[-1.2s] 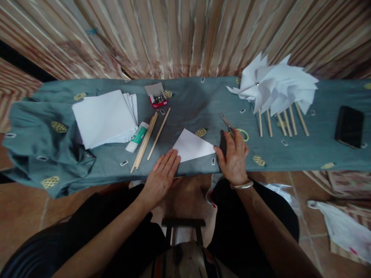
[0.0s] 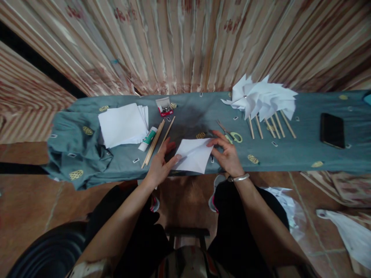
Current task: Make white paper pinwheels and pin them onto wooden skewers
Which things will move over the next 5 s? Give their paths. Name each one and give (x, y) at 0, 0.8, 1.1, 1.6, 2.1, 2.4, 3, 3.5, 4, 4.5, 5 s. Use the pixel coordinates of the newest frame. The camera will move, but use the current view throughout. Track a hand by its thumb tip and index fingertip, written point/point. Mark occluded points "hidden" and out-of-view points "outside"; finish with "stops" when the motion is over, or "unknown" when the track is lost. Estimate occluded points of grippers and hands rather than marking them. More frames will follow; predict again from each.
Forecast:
creased white paper square: (194, 154) (194, 145) (185, 136) (180, 128) (185, 136) (179, 128) (173, 123) (176, 125) (178, 125) stops
green-handled scissors: (229, 134) (226, 136) (225, 135) (221, 142) (201, 152) (211, 149) (204, 157) (203, 157) stops
left hand: (180, 156)/(170, 138) (187, 153)/(184, 152) (174, 141)/(172, 138) (166, 131)/(165, 130) (173, 136)/(174, 134) (166, 131)/(166, 130) (162, 130)/(161, 129) (166, 133)/(164, 131) (167, 133)/(166, 131) (167, 134)/(165, 134) (167, 134)/(165, 134)
right hand: (210, 147)/(208, 146) (222, 139)/(220, 130) (225, 143)/(225, 135) (222, 145)/(225, 141) (203, 158)/(202, 153) (211, 156)/(208, 150) (202, 164)/(194, 159) (201, 165)/(193, 161) (200, 165)/(193, 161) (198, 169)/(192, 161) (199, 169)/(193, 162)

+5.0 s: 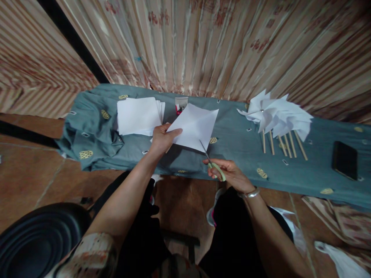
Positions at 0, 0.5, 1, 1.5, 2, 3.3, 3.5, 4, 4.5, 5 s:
creased white paper square: (194, 127) (195, 127) (196, 130) (197, 131) (199, 133) (199, 134) (200, 134) (200, 134) (200, 134) (198, 128)
left hand: (183, 131)/(180, 131) (183, 131)/(181, 131) (185, 133)/(183, 130) (186, 133)/(184, 131) (187, 135)/(185, 133) (189, 137)/(186, 135) (189, 137)/(187, 134) (189, 138)/(187, 135) (191, 136)/(185, 140) (189, 132)/(184, 133)
right hand: (210, 171)/(203, 163) (209, 170)/(202, 163) (208, 170)/(202, 163) (208, 169)/(202, 164) (208, 169)/(203, 164) (207, 169)/(206, 169) (207, 169)/(206, 168) (206, 169)/(207, 170) (206, 170)/(208, 168) (210, 167)/(205, 163)

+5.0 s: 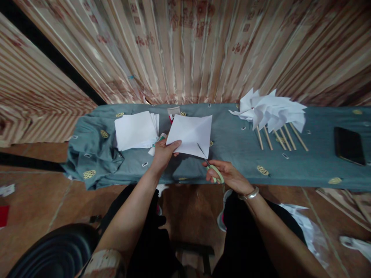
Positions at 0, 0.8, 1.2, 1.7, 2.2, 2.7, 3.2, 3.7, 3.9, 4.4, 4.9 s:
creased white paper square: (191, 135) (197, 142) (196, 142) (196, 141) (196, 140) (190, 142) (202, 158) (208, 135) (201, 137) (183, 127) (183, 127)
green-handled scissors: (210, 165) (210, 165) (210, 165) (211, 165) (211, 166) (245, 147) (223, 149) (227, 142) (222, 142) (216, 154) (210, 167)
left hand: (183, 141)/(179, 142) (188, 146)/(184, 148) (188, 146)/(183, 148) (188, 146)/(183, 148) (187, 146)/(183, 147) (180, 147)/(177, 146) (192, 153)/(189, 151) (205, 155)/(200, 143) (203, 151)/(198, 148) (185, 140)/(182, 142) (186, 140)/(183, 144)
right hand: (207, 172)/(203, 168) (204, 176)/(205, 170) (206, 174)/(204, 171) (205, 174)/(206, 171) (205, 178)/(204, 171) (230, 157)/(231, 148) (222, 153)/(223, 140) (220, 144)/(225, 136) (212, 146)/(216, 139) unknown

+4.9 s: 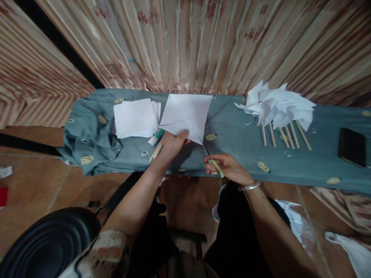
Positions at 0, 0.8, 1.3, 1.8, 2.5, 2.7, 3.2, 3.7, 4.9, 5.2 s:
creased white paper square: (186, 117) (190, 119) (189, 119) (188, 120) (189, 120) (190, 122) (193, 124) (193, 123) (197, 126) (197, 127)
left hand: (188, 131)/(185, 134) (192, 133)/(189, 135) (191, 134)/(189, 136) (191, 133)/(187, 135) (189, 132)/(187, 132) (191, 135)/(188, 136) (193, 137)/(190, 133) (192, 136)/(189, 131) (196, 141)/(192, 141) (196, 141)/(193, 139)

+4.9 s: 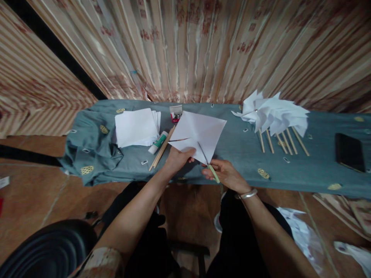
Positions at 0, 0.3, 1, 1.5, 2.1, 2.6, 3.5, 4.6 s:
creased white paper square: (197, 135) (197, 136) (198, 137) (198, 138) (197, 136) (197, 137) (201, 156) (186, 134)
green-handled scissors: (209, 164) (208, 164) (209, 164) (208, 164) (208, 164) (208, 165) (234, 149) (217, 152)
left hand: (195, 150)/(192, 150) (196, 149)/(192, 148) (196, 151)/(194, 151) (196, 152)/(194, 145) (195, 151)/(193, 152) (196, 151)/(194, 145) (193, 160)/(193, 158) (190, 147)/(186, 142)
right hand: (201, 174)/(200, 171) (201, 172)/(200, 171) (200, 171)/(201, 172) (200, 172)/(202, 172) (200, 171)/(202, 173) (200, 175)/(200, 172) (227, 149)/(222, 149) (208, 152)/(207, 153)

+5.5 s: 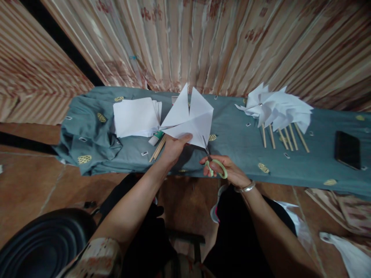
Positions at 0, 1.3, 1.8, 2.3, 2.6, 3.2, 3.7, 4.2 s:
creased white paper square: (190, 120) (189, 120) (191, 121) (193, 123) (193, 123) (196, 126) stops
left hand: (193, 135)/(187, 125) (191, 135)/(187, 128) (193, 138)/(190, 130) (194, 139)/(191, 133) (194, 139)/(190, 131) (196, 142)/(192, 135) (197, 143)/(193, 136) (198, 145)/(193, 136)

